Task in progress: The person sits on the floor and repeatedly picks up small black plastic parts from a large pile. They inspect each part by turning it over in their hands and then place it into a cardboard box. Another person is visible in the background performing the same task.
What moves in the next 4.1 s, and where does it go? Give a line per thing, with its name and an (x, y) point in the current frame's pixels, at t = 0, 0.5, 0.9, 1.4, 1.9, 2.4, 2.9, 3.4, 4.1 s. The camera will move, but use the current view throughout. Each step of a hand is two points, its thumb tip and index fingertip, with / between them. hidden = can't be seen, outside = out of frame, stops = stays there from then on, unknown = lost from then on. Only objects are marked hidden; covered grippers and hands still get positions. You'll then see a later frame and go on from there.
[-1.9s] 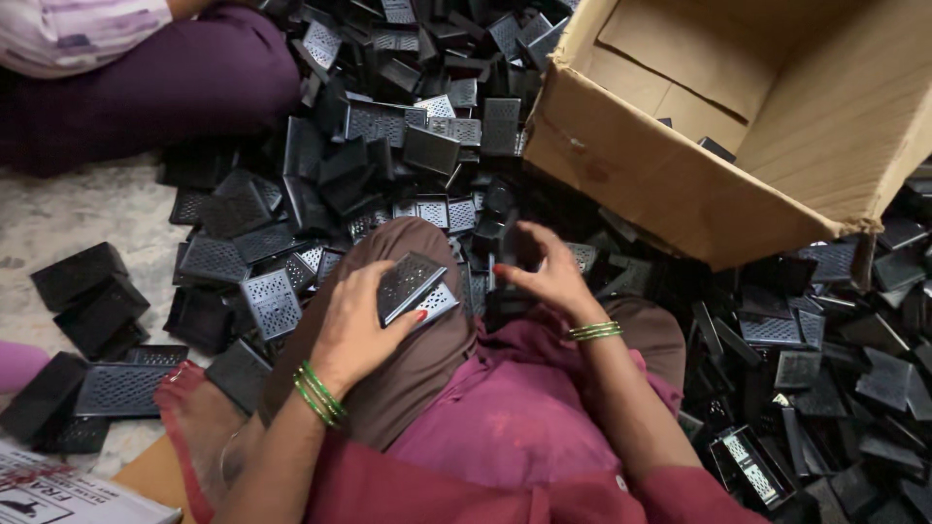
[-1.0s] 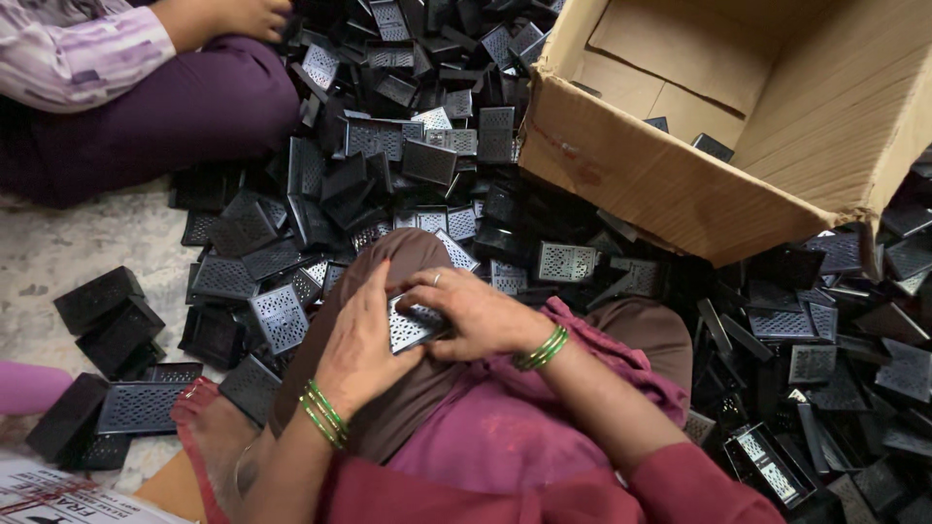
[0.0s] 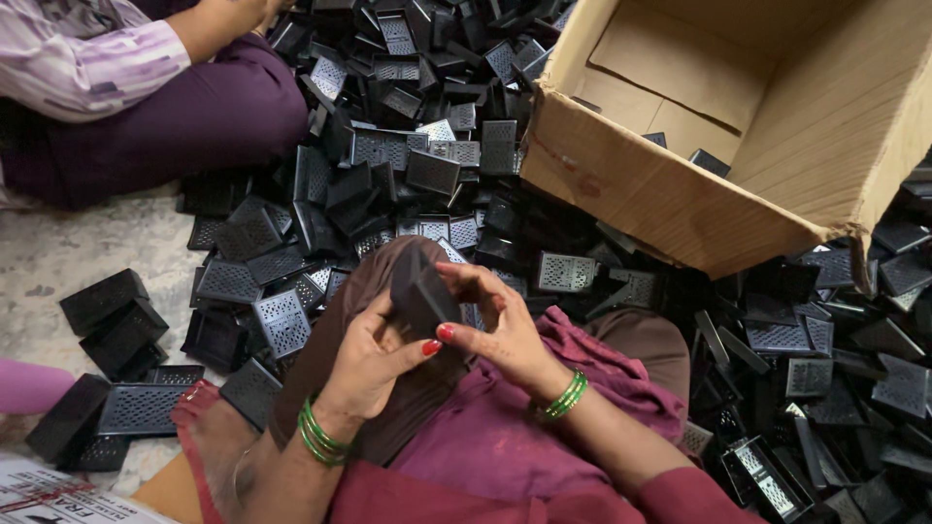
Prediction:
black perforated plastic part: (414, 294) (413, 298) (417, 297) (417, 294) (416, 296) (421, 301) (433, 288) (438, 310) (453, 344)
left hand: (430, 350)/(426, 284) (427, 362)/(417, 286) (434, 363)/(423, 285) (437, 355)/(426, 281) (434, 359)/(421, 286) (436, 365)/(429, 286) (413, 303)/(414, 281) (410, 310)/(417, 294) (473, 364)/(442, 331)
right hand: (444, 337)/(440, 271) (447, 353)/(439, 275) (455, 355)/(444, 276) (455, 349)/(449, 274) (455, 358)/(448, 278) (456, 362)/(446, 280) (439, 334)/(460, 267) (452, 298)/(462, 308) (463, 297)/(472, 313)

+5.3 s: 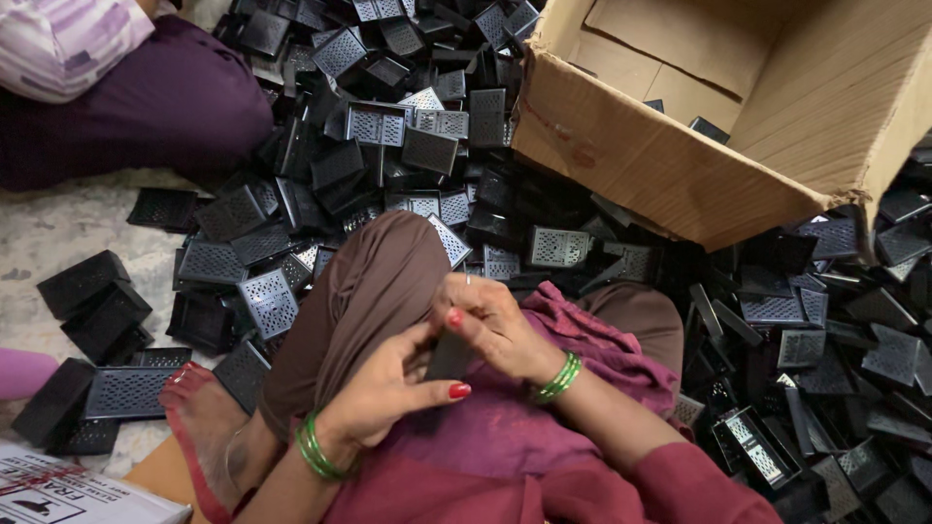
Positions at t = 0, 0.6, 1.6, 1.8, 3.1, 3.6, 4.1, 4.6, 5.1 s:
black perforated plastic part: (449, 354) (423, 363) (418, 346) (434, 346) (726, 92) hidden hidden hidden hidden
black perforated plastic part: (269, 303) (269, 303) (269, 303) (269, 303) (280, 290) (279, 272) (398, 299) (391, 293) (393, 293)
left hand: (460, 395)/(463, 330) (433, 402)/(408, 323) (431, 397)/(420, 328) (413, 347)/(413, 316) (305, 310)/(268, 270) (288, 262)/(251, 228) (383, 290)/(409, 262) (374, 285)/(396, 256) (376, 283)/(401, 256)
right hand: (447, 319)/(446, 325) (435, 389)/(405, 317) (411, 371)/(402, 308) (424, 304)/(431, 285) (740, 122)/(800, 75) (499, 232)/(503, 203) (506, 239)/(510, 224) (500, 225)/(502, 201) (445, 264)/(440, 238)

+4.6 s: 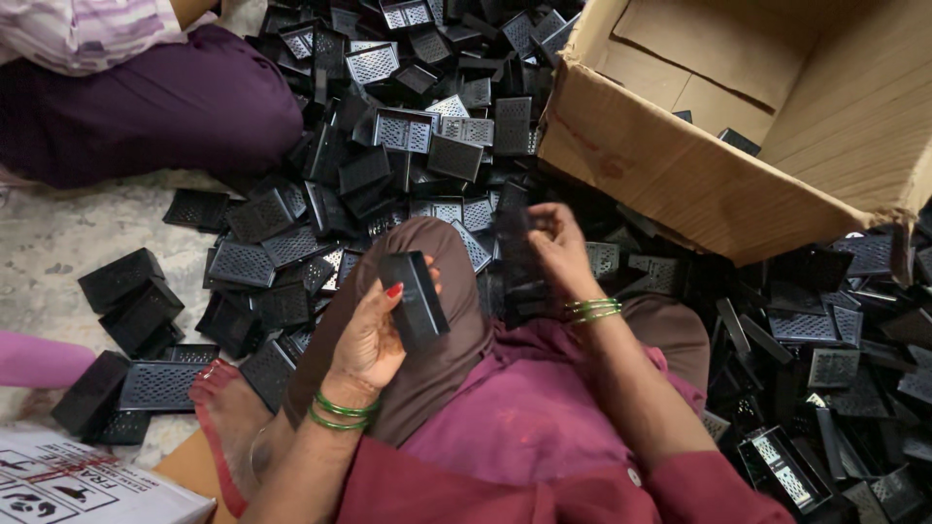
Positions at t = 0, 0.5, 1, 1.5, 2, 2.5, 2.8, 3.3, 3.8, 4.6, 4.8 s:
black perforated plastic part: (414, 300) (414, 298) (417, 297) (413, 290) (419, 290) (419, 284) (434, 290) (446, 297) (442, 297) (450, 275) (420, 288)
black plastic cover: hidden hidden (476, 247) (457, 265) (459, 257) (453, 284) (453, 291) (458, 299) hidden hidden hidden
left hand: (398, 292)/(419, 263) (399, 290)/(425, 264) (402, 287)/(425, 261) (394, 278)/(416, 258) (406, 288)/(412, 258) (435, 307)/(414, 255) (451, 325)/(420, 256) (458, 343)/(432, 263) (457, 343)/(423, 261) (437, 302)/(432, 286) (388, 286)/(402, 272)
right hand: (522, 234)/(524, 210) (465, 270)/(460, 244) (477, 261)/(474, 238) (470, 293)/(458, 251) (459, 282)/(470, 250) (472, 325)/(452, 253) (460, 338)/(447, 257) (459, 352)/(453, 268) (453, 345)/(446, 261) (450, 314)/(470, 242) (447, 314)/(443, 280)

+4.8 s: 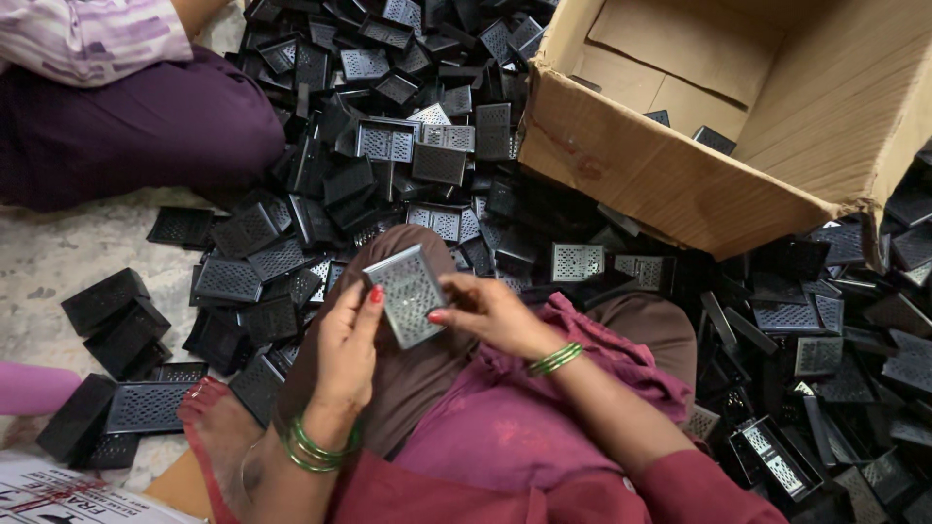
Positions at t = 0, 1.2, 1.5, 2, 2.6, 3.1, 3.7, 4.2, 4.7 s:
black perforated plastic part: hidden (471, 239) (464, 242) (440, 233) (447, 218) (453, 217) (445, 216) (463, 215) (454, 226)
black plastic cover: (438, 164) (438, 164) (438, 164) (439, 170) (473, 194) (459, 210) (451, 216) hidden hidden
left hand: (375, 295)/(389, 280) (461, 231)/(455, 221) (452, 242)/(449, 234) (467, 289)/(457, 264) (448, 185)/(452, 195) (434, 193)/(458, 200) (407, 188)/(440, 175) (447, 196)/(464, 194) (426, 200)/(426, 215)
right hand: (435, 320)/(430, 287) (573, 199)/(573, 191) (480, 244)/(466, 219) (454, 203)/(443, 171) (491, 220)/(485, 215) (460, 232)/(460, 200) (455, 254)/(460, 201) (458, 257)/(477, 195) (477, 246)/(475, 220)

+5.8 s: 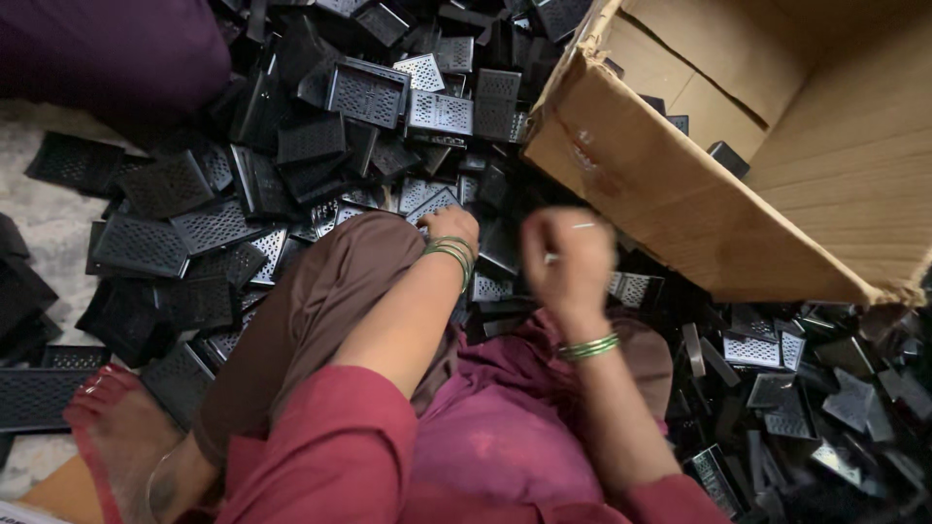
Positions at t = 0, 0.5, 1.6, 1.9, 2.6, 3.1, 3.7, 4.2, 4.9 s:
black perforated plastic part: (433, 213) (427, 214) (424, 219) (424, 232) (437, 230) (486, 252) (889, 68) hidden hidden
black plastic cover: hidden hidden (439, 247) (465, 231) (448, 237) hidden hidden hidden hidden
left hand: (467, 239)/(457, 218) (466, 252)/(461, 211) (402, 194)/(422, 173) (389, 204)/(427, 161) (413, 221)/(466, 186) (472, 227)/(460, 221) (474, 170)/(449, 173) (442, 189)/(435, 183) (454, 204)/(455, 206)
right hand: (534, 234)/(538, 232) (441, 289)/(437, 270) (436, 258)/(439, 231) (464, 263)/(471, 207) (453, 267)/(455, 207) (513, 211)/(506, 225) (855, 105)/(928, 82) (551, 182)/(552, 169) (480, 206)/(473, 183)

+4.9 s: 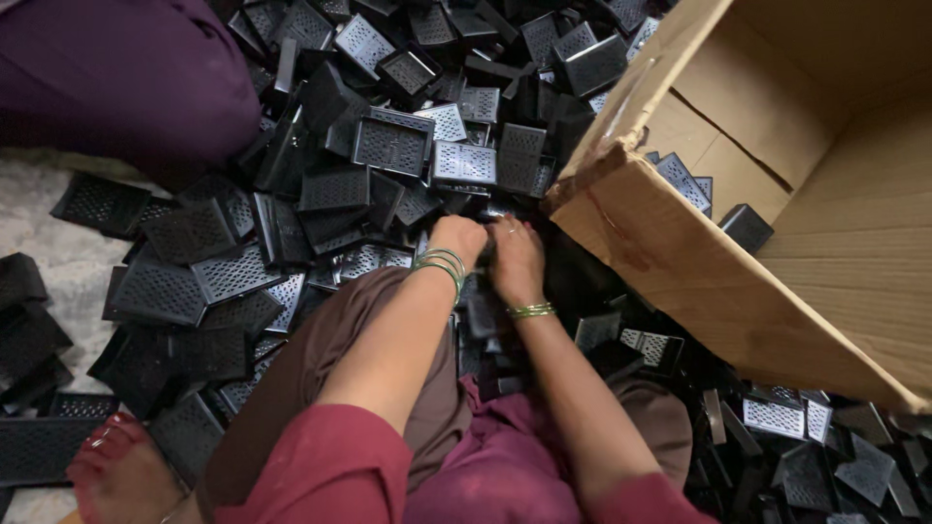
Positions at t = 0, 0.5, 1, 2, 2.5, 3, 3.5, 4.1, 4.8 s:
black perforated plastic part: (478, 250) (489, 244) (511, 317) (445, 283) (494, 324) (495, 298) (524, 315) (519, 329) (518, 290)
black plastic cover: hidden (524, 285) (559, 287) (491, 307) (508, 325) hidden hidden hidden hidden
left hand: (468, 242)/(469, 243) (503, 241)/(484, 209) (544, 348)/(496, 257) (440, 279)/(465, 267) (499, 330)/(500, 276) (497, 325)/(488, 266) (530, 381)/(508, 278) (523, 391)/(504, 285) (514, 327)/(487, 291)
right hand: (495, 248)/(489, 225) (544, 270)/(553, 246) (611, 265)/(575, 246) (499, 296)/(484, 275) (539, 319)/(517, 266) (518, 317)/(527, 257) (540, 384)/(548, 256) (510, 406)/(529, 277) (557, 289)/(543, 281)

